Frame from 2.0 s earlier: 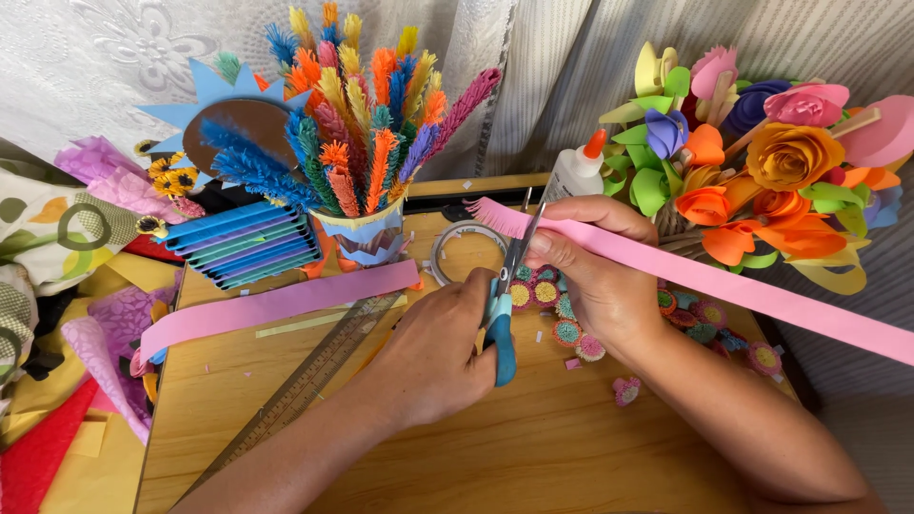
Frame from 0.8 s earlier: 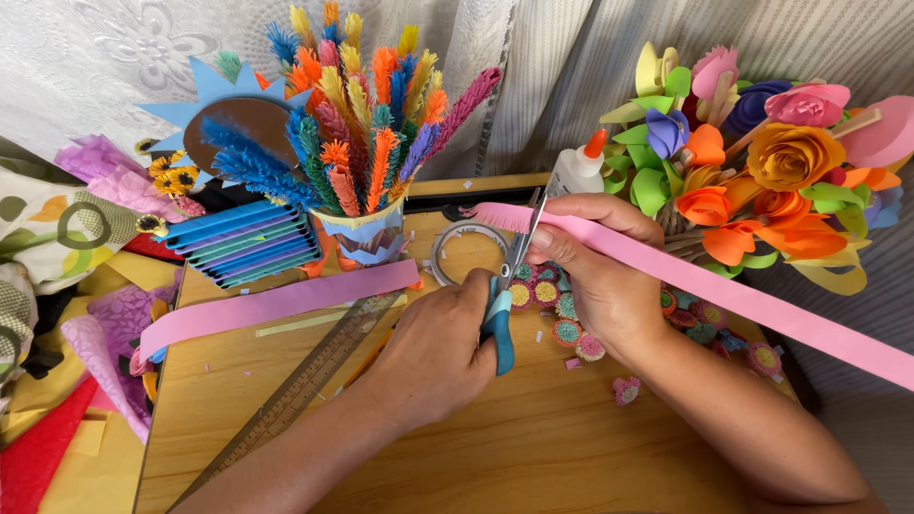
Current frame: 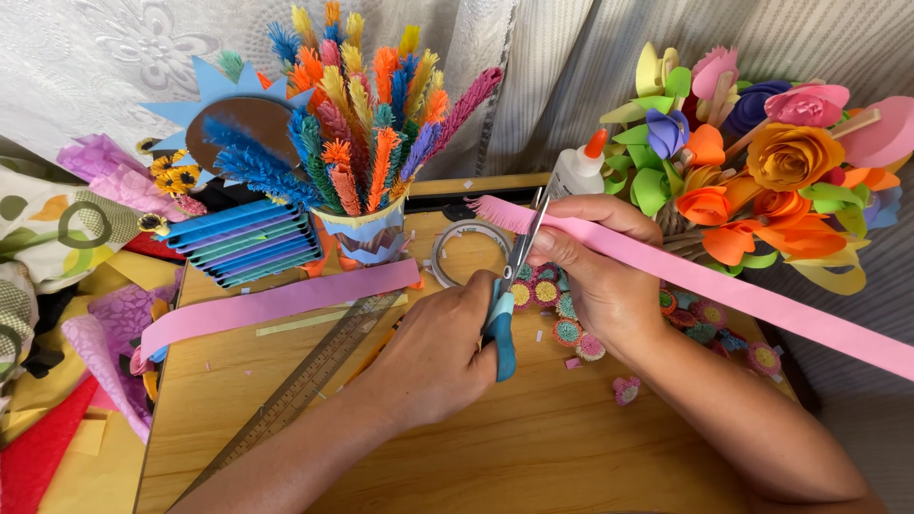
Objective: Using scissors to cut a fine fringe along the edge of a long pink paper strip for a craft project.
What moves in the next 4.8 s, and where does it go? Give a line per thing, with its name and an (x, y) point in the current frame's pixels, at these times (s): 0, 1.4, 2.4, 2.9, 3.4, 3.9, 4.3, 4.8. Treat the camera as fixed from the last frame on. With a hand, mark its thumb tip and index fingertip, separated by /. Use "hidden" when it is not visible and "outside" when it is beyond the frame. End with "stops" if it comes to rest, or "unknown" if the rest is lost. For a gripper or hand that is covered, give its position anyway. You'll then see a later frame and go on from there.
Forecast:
long pink fringed paper strip: (690, 277) (698, 272) (699, 268) (694, 260) (691, 256) (693, 262) stops
left hand: (483, 343)/(480, 325) (487, 343)/(477, 321) (489, 333)/(498, 301) (485, 334)/(493, 315) (488, 326)/(496, 303) (482, 332)/(474, 317) (485, 329)/(492, 308) (487, 327)/(493, 305)
right hand: (538, 239)/(548, 212) (537, 237)/(548, 213) (529, 226)/(548, 197) stops

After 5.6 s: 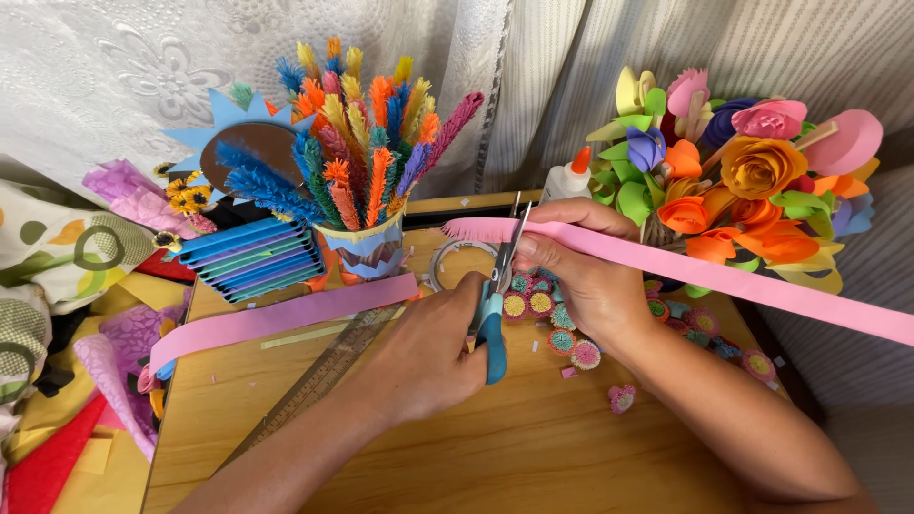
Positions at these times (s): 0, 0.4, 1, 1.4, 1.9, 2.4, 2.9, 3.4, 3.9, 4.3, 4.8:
left hand: (488, 339)/(493, 311) (484, 346)/(469, 327) (480, 346)/(470, 330) (482, 349)/(469, 329) (481, 346)/(471, 329) (481, 339)/(489, 315) stops

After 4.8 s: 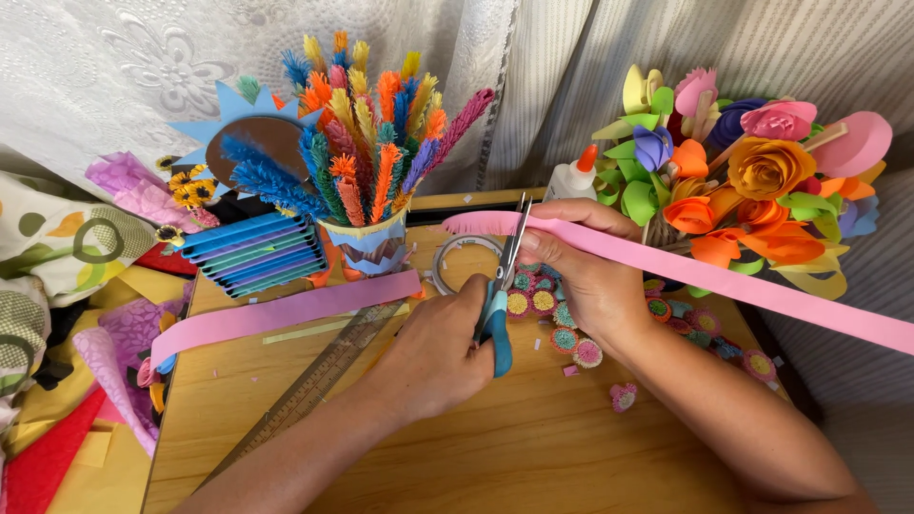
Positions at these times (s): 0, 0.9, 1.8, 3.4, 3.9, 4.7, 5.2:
teal-handled scissors: (498, 284) (500, 285) (501, 284) (484, 428) stops
long pink fringed paper strip: (678, 267) (676, 268) (677, 269) (702, 260) (705, 294) (738, 427) (748, 413)
left hand: (489, 337)/(497, 315) (490, 340)/(496, 305) (492, 340)/(500, 309) (433, 502)/(404, 492) unknown
right hand: (520, 234)/(534, 210) (520, 235)/(534, 209) (523, 237)/(535, 213) (545, 214)/(543, 200) (551, 237)/(535, 220) (559, 324)/(572, 305) (574, 330)/(578, 313)

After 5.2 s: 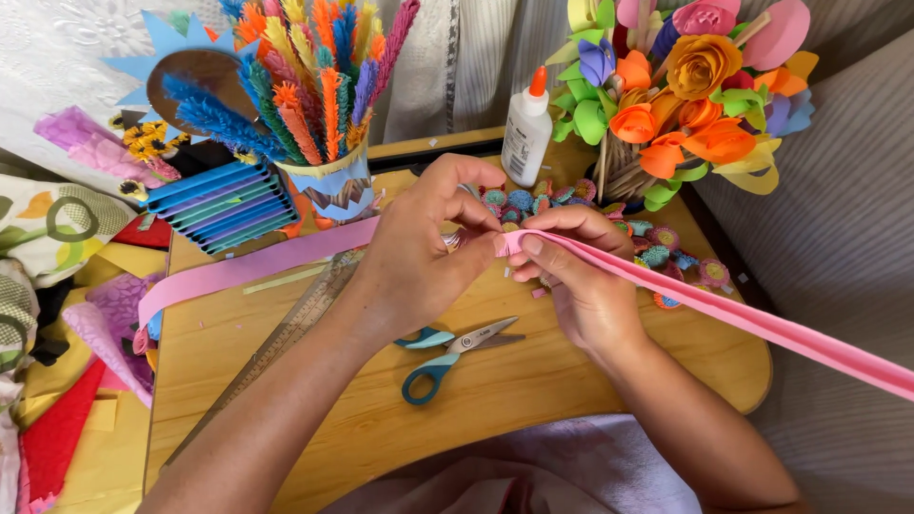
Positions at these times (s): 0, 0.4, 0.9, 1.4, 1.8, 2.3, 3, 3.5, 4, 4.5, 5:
teal-handled scissors: (454, 347) (454, 347) (454, 347) (448, 351) (453, 348) (454, 332) (492, 310) stops
long pink fringed paper strip: (678, 293) (678, 291) (678, 277) (676, 280) (685, 286) (696, 309) (681, 290) (638, 280) (607, 278) stops
left hand: (508, 239)/(502, 185) (515, 241)/(514, 187) (514, 246)/(517, 197) (499, 237)/(501, 211) (426, 370)/(419, 358) (436, 359)/(422, 353) (497, 358)/(493, 307) (479, 351)/(483, 299) (474, 345)/(477, 296) (475, 343)/(476, 300) (476, 345)/(476, 306)
right hand: (526, 242)/(530, 226) (535, 242)/(539, 228) (538, 245)/(536, 228) (537, 240)/(538, 221) (552, 228)/(553, 209) (565, 222)/(559, 209) (556, 220)/(566, 208) (522, 244)/(533, 228) (509, 251)/(514, 239) (503, 252)/(512, 241) (501, 253)/(511, 242)

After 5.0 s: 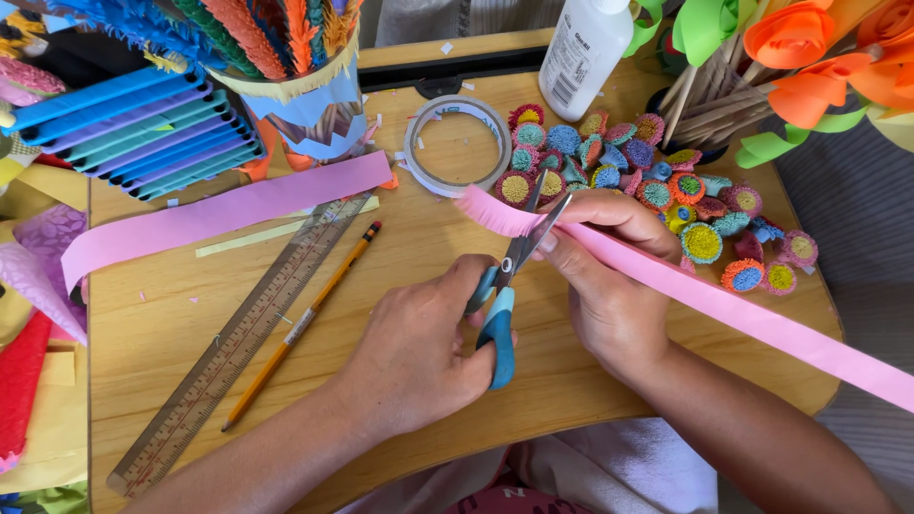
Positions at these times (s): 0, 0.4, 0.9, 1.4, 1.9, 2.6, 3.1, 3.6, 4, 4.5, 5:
long pink fringed paper strip: (688, 290) (689, 292) (693, 291) (696, 289) (696, 286) (701, 247) (690, 258) stops
left hand: (495, 342)/(497, 290) (489, 345)/(494, 294) (480, 345)/(483, 311) (477, 345)/(481, 313) (475, 345)/(480, 316) (494, 352)/(496, 311) (491, 347)/(489, 310) (492, 344)/(489, 310) (486, 343)/(487, 309) (487, 341)/(484, 319) (496, 345)/(493, 321)
right hand: (542, 232)/(558, 219) (540, 233)/(553, 219) (538, 233)/(555, 216) (538, 231)/(558, 213) (539, 230)/(557, 214) (577, 212)/(588, 191) (550, 228)/(568, 209) stops

